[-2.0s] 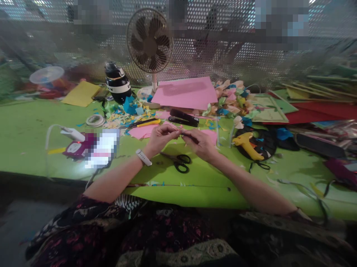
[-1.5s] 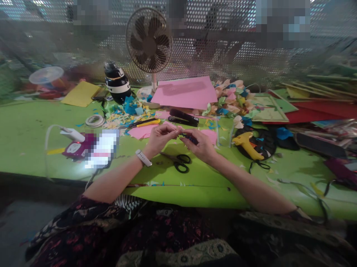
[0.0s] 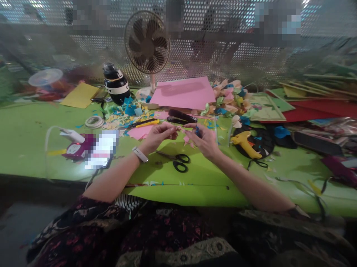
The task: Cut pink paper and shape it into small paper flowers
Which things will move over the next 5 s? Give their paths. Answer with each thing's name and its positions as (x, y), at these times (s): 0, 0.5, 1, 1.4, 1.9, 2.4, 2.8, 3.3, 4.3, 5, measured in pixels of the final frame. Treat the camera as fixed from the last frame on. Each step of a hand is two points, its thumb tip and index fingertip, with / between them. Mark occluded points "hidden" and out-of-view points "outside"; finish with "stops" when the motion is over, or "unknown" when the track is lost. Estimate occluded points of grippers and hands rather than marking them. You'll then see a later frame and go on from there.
thin blue pen: (196, 130) (193, 136) (189, 140) (184, 142) (170, 146) stops
left hand: (177, 129)/(177, 131) (180, 132)/(179, 135) (182, 135)/(179, 138) (165, 119)/(164, 123) (171, 130)/(170, 134) (177, 139)/(173, 142) (177, 138)/(174, 142) (175, 130)/(172, 135) (174, 133)/(169, 138) (175, 132)/(172, 136)
right hand: (183, 131)/(184, 130) (182, 134)/(179, 134) (181, 140)/(177, 136) (180, 144)/(178, 138) (180, 142)/(174, 139) (179, 141)/(173, 136) (179, 142)/(173, 139) (181, 139)/(175, 138) (204, 132)/(200, 133) (202, 134)/(201, 137)

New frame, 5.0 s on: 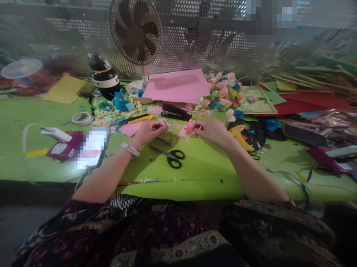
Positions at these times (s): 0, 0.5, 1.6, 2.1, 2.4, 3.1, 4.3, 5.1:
pink paper flower: (190, 128) (177, 130) (174, 129) (167, 122) (165, 120) (158, 113) (162, 118) (165, 118)
left hand: (168, 127)/(166, 132) (174, 133)/(176, 130) (174, 130)/(171, 130) (169, 125)/(167, 126) (163, 122)/(162, 122) (158, 116)/(155, 117) (161, 121)/(160, 121) (165, 125)/(161, 121)
right hand: (196, 128)/(195, 132) (183, 134)/(180, 135) (175, 130)/(179, 128) (188, 121)/(187, 121) (200, 116)/(197, 117) (192, 123)/(191, 125) (176, 144)/(171, 142) (178, 140)/(176, 141)

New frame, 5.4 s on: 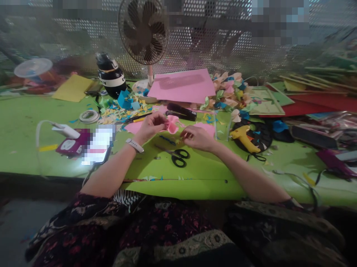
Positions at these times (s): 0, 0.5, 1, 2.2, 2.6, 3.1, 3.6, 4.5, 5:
yellow hot glue gun: (243, 136) (243, 136) (243, 136) (243, 136) (246, 139) (245, 132) (209, 119) (199, 127) (198, 127)
pink paper flower: (172, 124) (174, 137) (182, 127) (180, 126) (175, 121) stops
left hand: (170, 127)/(166, 123) (174, 136)/(171, 132) (182, 132)/(177, 124) (180, 130)/(173, 130) (176, 125)/(170, 127) (175, 126)/(169, 126) (174, 124)/(168, 126) (175, 127)/(171, 127) (176, 127)/(172, 127)
right hand: (183, 140)/(181, 139) (179, 136)/(177, 133) (184, 123)/(186, 128) (182, 124)/(185, 127) (238, 131)/(243, 129) (241, 137)/(247, 137) (194, 129)/(197, 127) (185, 133)/(184, 128) (185, 132)/(184, 129)

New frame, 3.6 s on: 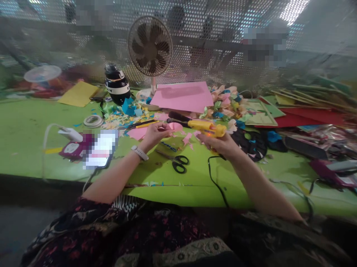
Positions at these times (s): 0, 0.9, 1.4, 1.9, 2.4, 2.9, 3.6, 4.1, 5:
yellow hot glue gun: (209, 128) (199, 135) (199, 135) (199, 135) (197, 137) (235, 132) (241, 146) stops
pink paper flower: (176, 128) (176, 128) (176, 129) (176, 129) (176, 128) (176, 126) (172, 124) (173, 126) (181, 133)
left hand: (175, 131)/(170, 132) (177, 134)/(172, 134) (178, 134)/(173, 134) (178, 135)/(173, 134) (178, 133)/(172, 135) (176, 130)/(169, 131) (173, 127)/(166, 128) (172, 129)/(168, 130) (180, 135)/(176, 138)
right hand: (194, 136)/(197, 135) (186, 140)/(185, 136) (186, 139)/(185, 136) (186, 139)/(184, 136) (185, 141)/(188, 142) (222, 137)/(238, 137) (196, 143)/(195, 147) (183, 149)/(182, 151) (185, 138)/(187, 139)

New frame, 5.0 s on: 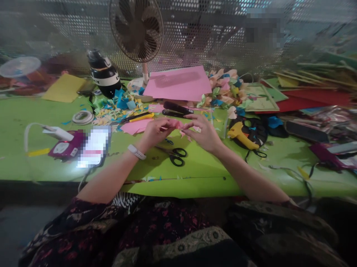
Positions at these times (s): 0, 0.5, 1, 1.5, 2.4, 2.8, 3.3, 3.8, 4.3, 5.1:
left hand: (176, 127)/(172, 130) (176, 129)/(175, 130) (177, 129)/(176, 130) (177, 129)/(176, 130) (178, 131)/(178, 132) (179, 131)/(179, 132) (179, 132)/(179, 133) (177, 129)/(175, 128) (179, 130)/(176, 130) (179, 131)/(176, 131)
right hand: (182, 130)/(184, 131) (182, 129)/(183, 130) (183, 129)/(184, 130) (183, 129)/(184, 130) (183, 130)/(186, 127) (183, 130)/(186, 127) (183, 129)/(186, 127) (187, 126)/(189, 120) (183, 129)/(181, 126) (183, 129)/(180, 128)

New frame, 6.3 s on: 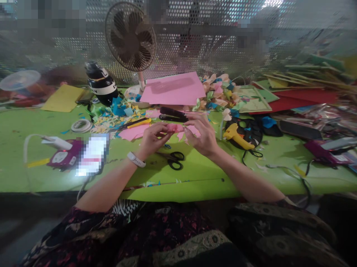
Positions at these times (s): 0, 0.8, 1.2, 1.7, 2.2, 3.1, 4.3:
pink paper flower: (175, 128) (176, 127) (177, 126) (232, 38) hidden hidden hidden
cut piece of pink paper: (133, 133) (133, 133) (133, 133) (133, 133) (133, 133) (133, 133) (155, 122)
left hand: (173, 133)/(170, 134) (173, 133)/(177, 131) (172, 135)/(176, 130) (166, 129)/(170, 126) (158, 120)/(161, 117) (125, 99)/(127, 99) (147, 107)/(160, 121)
right hand: (185, 129)/(182, 127) (180, 134)/(175, 132) (182, 132)/(176, 130) (238, 53)/(231, 51) unknown

